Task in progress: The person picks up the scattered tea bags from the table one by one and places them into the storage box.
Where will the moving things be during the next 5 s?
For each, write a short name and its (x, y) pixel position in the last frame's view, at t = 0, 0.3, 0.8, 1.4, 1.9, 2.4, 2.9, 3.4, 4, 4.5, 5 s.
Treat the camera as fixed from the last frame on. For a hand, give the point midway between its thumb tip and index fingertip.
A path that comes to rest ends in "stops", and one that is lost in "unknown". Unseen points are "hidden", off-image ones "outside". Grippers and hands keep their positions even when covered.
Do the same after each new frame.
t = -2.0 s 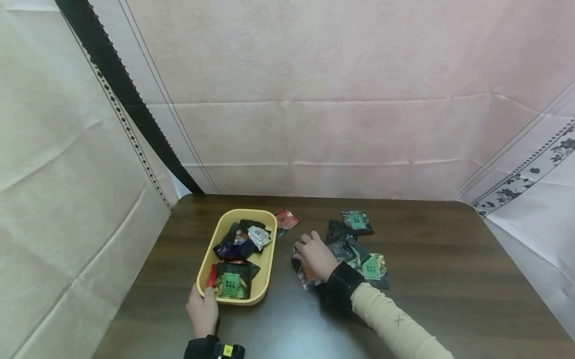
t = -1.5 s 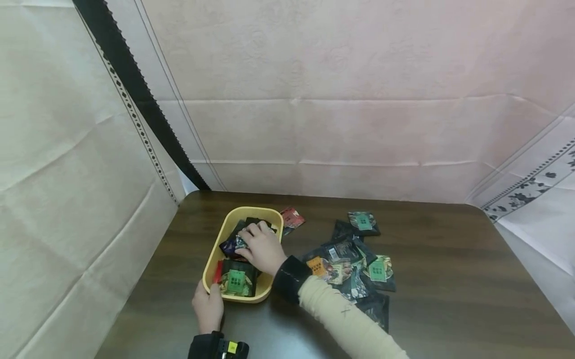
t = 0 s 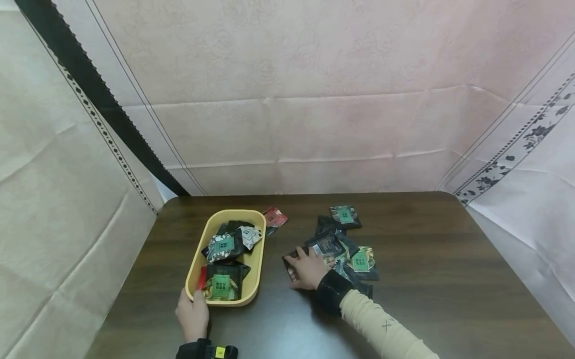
tea bag with orange label: (295, 267) (294, 262) (279, 239) (233, 234) (239, 240) (239, 240) (239, 240) (239, 240) (239, 240) hidden hidden
tea bag with pale yellow label: (329, 262) (329, 262) (329, 262) (329, 262) (329, 262) (315, 267) (305, 270) (304, 260) (245, 238) (231, 241) (237, 242)
right hand: (284, 271) (292, 266) (278, 245) (216, 249) (234, 252) (283, 263) (299, 275) (299, 260) (239, 241) (221, 243) (258, 252)

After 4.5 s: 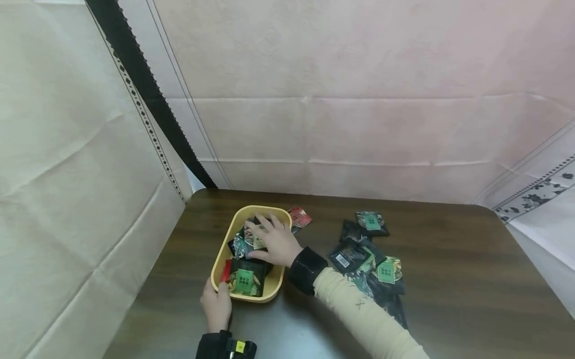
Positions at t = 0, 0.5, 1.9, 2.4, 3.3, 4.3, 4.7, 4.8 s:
dark tea bag with teal label: (361, 282) hidden (326, 267) (250, 259) (252, 282) stops
black tea bag with barcode: hidden hidden hidden (394, 314) (394, 314) (386, 311) (390, 298) (391, 292)
right hand: (246, 238) (282, 250) (316, 267) (241, 262) (291, 270) (374, 311) (390, 304) (387, 296)

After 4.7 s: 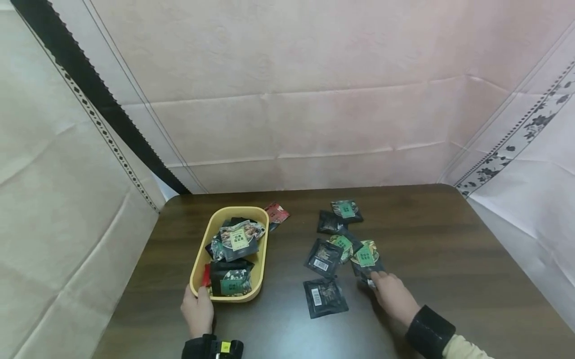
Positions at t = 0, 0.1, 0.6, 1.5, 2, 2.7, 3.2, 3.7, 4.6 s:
black tea bag with barcode: (367, 280) (368, 274) (286, 252) (216, 253) stops
black tea bag with barcode: (324, 257) (324, 257) (324, 257) (324, 257) (323, 260) (321, 265) (305, 245) (239, 230) hidden
right hand: (368, 287) (364, 280) (282, 254) (234, 243) (301, 246) (314, 258) (299, 234) (241, 217) (289, 223)

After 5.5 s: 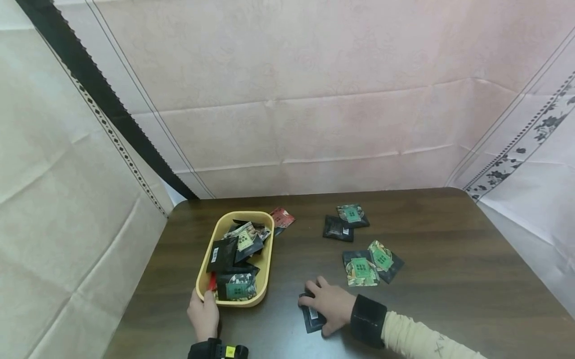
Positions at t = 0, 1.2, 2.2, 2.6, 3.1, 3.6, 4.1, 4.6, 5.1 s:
black tea bag with barcode: (315, 312) (222, 238) (236, 267) stops
tea bag with green label: (360, 268) (360, 268) (360, 268) (361, 280) (345, 274) (297, 260) (232, 258) (231, 270) (237, 272)
left hand: (200, 289) (203, 289) (199, 300) stops
right hand: (307, 319) (225, 244) (325, 258) (349, 278) (341, 270) (298, 254) (236, 252) (231, 264) (298, 254)

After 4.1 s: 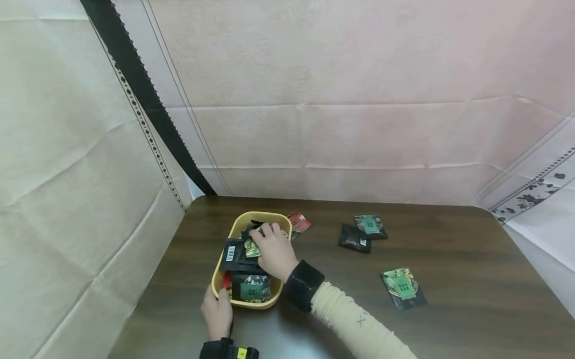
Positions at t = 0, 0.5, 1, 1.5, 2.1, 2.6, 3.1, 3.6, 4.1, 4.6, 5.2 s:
tea bag with green label: (255, 246) (252, 258) (255, 262) stops
tea bag with green label: (403, 288) (403, 288) (403, 288) (398, 283) (385, 284) (321, 246) (250, 235) (263, 242) stops
dark tea bag with teal label: (370, 226) (370, 226) (370, 226) (370, 226) (370, 226) (370, 226) (370, 226) (370, 226) (366, 224) (361, 226) (320, 206)
right hand: (256, 243) (250, 254) (314, 252) (385, 281) (382, 286) (315, 250) (246, 235) (299, 222) (360, 221) (361, 224) (318, 209)

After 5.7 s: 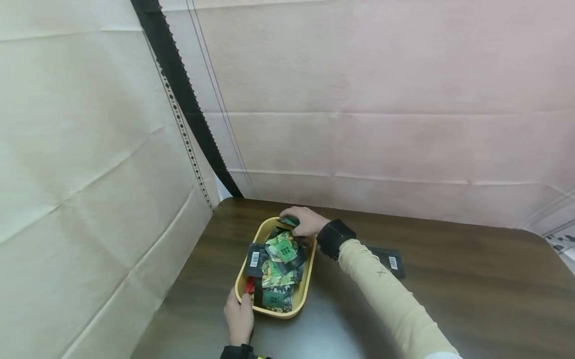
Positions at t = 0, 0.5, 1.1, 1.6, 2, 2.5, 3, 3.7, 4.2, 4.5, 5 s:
red tea bag: hidden hidden (317, 232) (321, 234) (316, 217) (271, 237) (280, 235) stops
black tea bag with barcode and red front: (387, 262) (387, 262) (387, 262) (387, 262) (387, 262) (387, 262) (387, 262) (375, 259) (372, 260) (369, 257) (328, 249)
right hand: (287, 224) (297, 209) (309, 235) (319, 240) (314, 222) (268, 239) (297, 231) (365, 260) (363, 259) (361, 262) (321, 252)

